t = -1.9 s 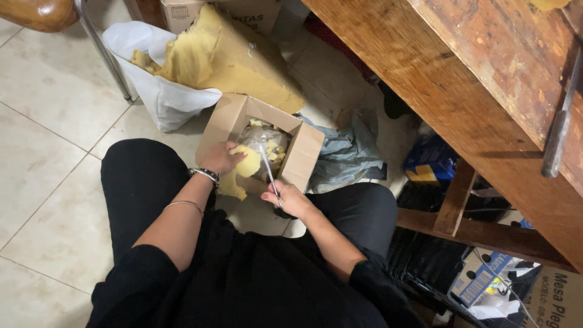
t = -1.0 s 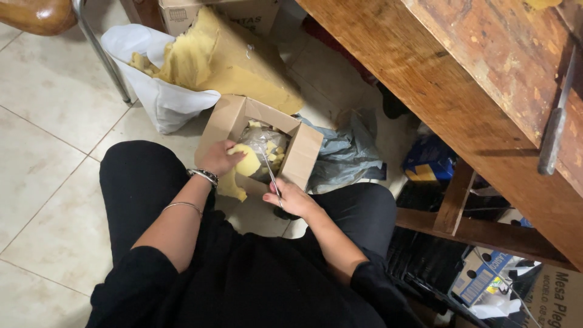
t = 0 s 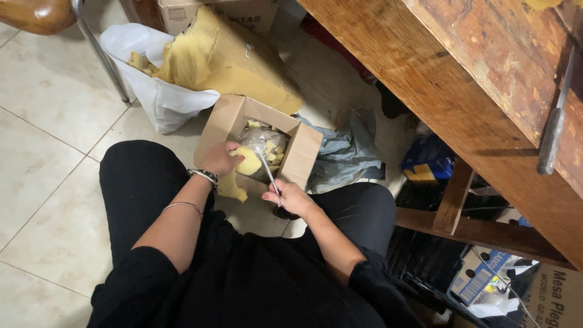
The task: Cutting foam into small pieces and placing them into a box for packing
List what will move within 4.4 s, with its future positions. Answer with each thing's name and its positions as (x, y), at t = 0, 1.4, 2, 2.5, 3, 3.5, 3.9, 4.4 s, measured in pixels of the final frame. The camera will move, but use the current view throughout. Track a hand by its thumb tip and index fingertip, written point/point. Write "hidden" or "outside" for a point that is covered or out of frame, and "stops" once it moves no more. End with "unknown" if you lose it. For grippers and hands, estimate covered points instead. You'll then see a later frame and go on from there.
left hand: (244, 156)/(241, 147) (251, 155)/(246, 142) (250, 153)/(244, 140) (247, 153)/(242, 143) (252, 157)/(245, 144) (253, 146)/(246, 137) (251, 153)/(246, 142) (267, 156)/(254, 144)
right hand: (262, 196)/(274, 196) (262, 189)/(267, 192) (264, 197)/(263, 190) (258, 193)/(265, 197) (259, 195)/(272, 192) (266, 188)/(267, 190) (261, 193)/(267, 197) (264, 186)/(262, 187)

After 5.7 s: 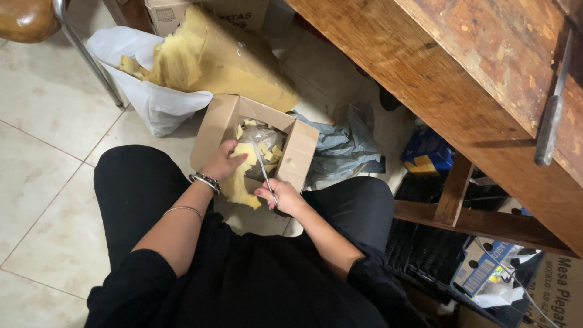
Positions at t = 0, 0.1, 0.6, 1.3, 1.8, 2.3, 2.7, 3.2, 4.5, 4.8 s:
metal scissors with black handles: (266, 179) (271, 176) (265, 180) (325, 175) (317, 170) (292, 172) (295, 158) (274, 156) (263, 188) (264, 188)
ragged yellow foam piece: (239, 173) (240, 170) (238, 174) (240, 168) (241, 166) (245, 165) (257, 181) (252, 175) (240, 171) (240, 173)
left hand: (248, 153)/(240, 144) (250, 150)/(239, 142) (247, 156)/(237, 146) (250, 147)/(240, 137) (250, 145)/(241, 134) (252, 145)/(241, 134) (271, 166)/(271, 144) (260, 166)/(247, 160) (244, 164)/(238, 158) (241, 167)/(241, 161)
right hand: (255, 191)/(263, 194) (263, 182)/(264, 193) (253, 191)/(260, 197) (331, 188)/(340, 178) (320, 185)/(328, 177) (274, 175)/(291, 183) (279, 164)/(281, 161) (261, 166)/(261, 176) (251, 207)/(265, 201) (252, 203)/(268, 201)

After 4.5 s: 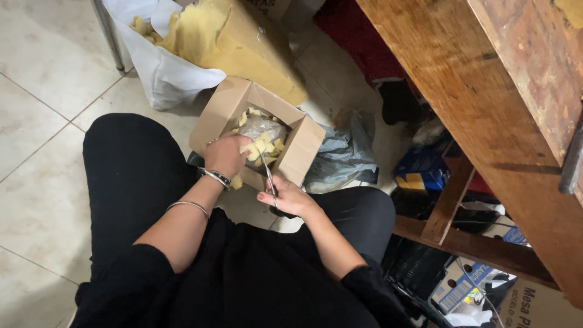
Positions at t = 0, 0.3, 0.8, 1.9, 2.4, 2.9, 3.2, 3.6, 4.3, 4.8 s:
ragged yellow foam piece: (248, 157) (247, 159) (243, 164) (241, 164) (240, 169) (245, 165) (245, 168) (244, 165) (244, 166) (242, 169)
right hand: (256, 195)/(268, 192) (256, 192)/(271, 192) (264, 195)/(270, 196) (266, 190)/(272, 191) (257, 196)/(271, 196) (268, 191)/(269, 189) (261, 193)/(267, 193) stops

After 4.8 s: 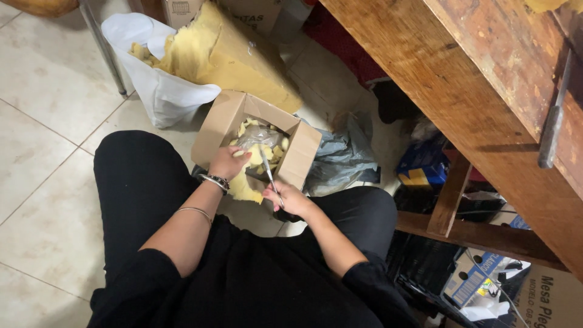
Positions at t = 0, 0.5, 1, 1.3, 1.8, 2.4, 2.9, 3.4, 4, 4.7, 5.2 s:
metal scissors with black handles: (271, 182) (270, 179) (269, 182) (274, 181) (293, 153) (283, 185) (269, 182) (270, 180) (269, 181) stops
ragged yellow foam piece: (242, 175) (242, 176) (243, 178) (243, 177) (265, 178) (248, 164) (238, 166) (244, 169) (242, 171) (246, 171) (249, 174)
left hand: (252, 153)/(245, 151) (251, 153)/(249, 152) (256, 157)/(255, 155) (254, 154)/(254, 149) (278, 165)/(269, 134) (249, 151)/(237, 137) (245, 155)/(226, 143) (248, 154)/(241, 153) (249, 157)/(242, 149) (249, 171)/(236, 138) (248, 172)/(236, 123)
right hand: (262, 191)/(267, 196) (261, 194)/(269, 198) (258, 195)/(268, 196) (263, 190)/(269, 193) (278, 162)/(278, 163) (271, 189)/(274, 188) (257, 193)/(265, 197) (256, 193)/(270, 192) (257, 197)/(272, 195) (260, 201)/(277, 198) (263, 204)/(280, 198)

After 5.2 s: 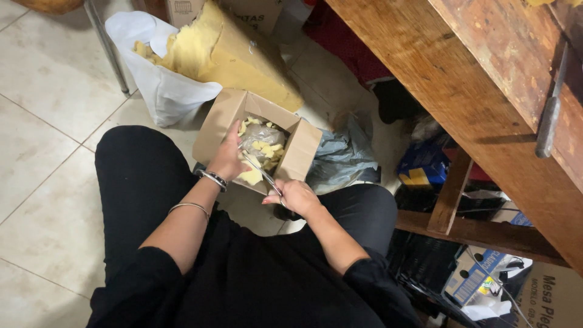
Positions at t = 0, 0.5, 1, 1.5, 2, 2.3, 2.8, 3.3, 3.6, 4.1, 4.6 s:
ragged yellow foam piece: (250, 170) (243, 162) (252, 157) (240, 153) (249, 154) (245, 157) (253, 162) (250, 164) (241, 146) (206, 149) (207, 151)
left hand: (250, 168)/(237, 119) (241, 168)/(234, 149) (248, 163)/(241, 134) (247, 146)/(234, 152) (257, 151)/(251, 157) (254, 151)/(245, 148) (260, 153)/(250, 158) (252, 154)/(244, 155) (247, 156)/(241, 147) (241, 150)/(241, 148) (244, 153)/(242, 142)
right hand: (264, 201)/(281, 195) (265, 197)/(277, 196) (262, 193)/(277, 192) (258, 193)/(268, 197) (256, 190)/(272, 189) (255, 195)/(268, 198) (257, 193)/(268, 193) (256, 192)/(268, 197) (262, 191)/(271, 194) (259, 193)/(271, 196) (256, 193)/(269, 195)

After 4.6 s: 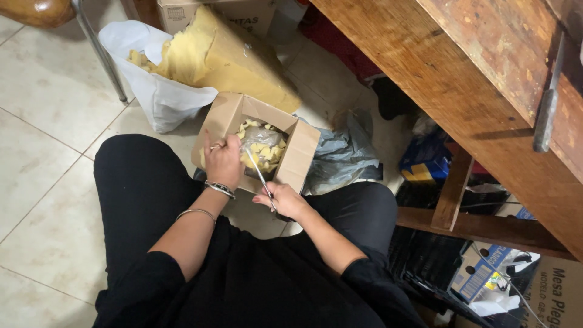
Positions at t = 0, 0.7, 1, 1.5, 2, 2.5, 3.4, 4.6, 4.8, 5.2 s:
ragged yellow foam piece: (203, 158) (211, 161) (245, 162) (241, 160) (241, 161) (241, 163) (241, 162) (242, 168) (241, 165) (247, 162)
left hand: (240, 158)/(237, 148) (250, 166)/(243, 128) (248, 184)/(228, 133) (234, 166)/(224, 141) (229, 163)/(224, 140) (235, 166)/(226, 142) (234, 167)/(226, 141) (237, 169)/(232, 141) (240, 162)/(241, 150) (245, 164)/(239, 154)

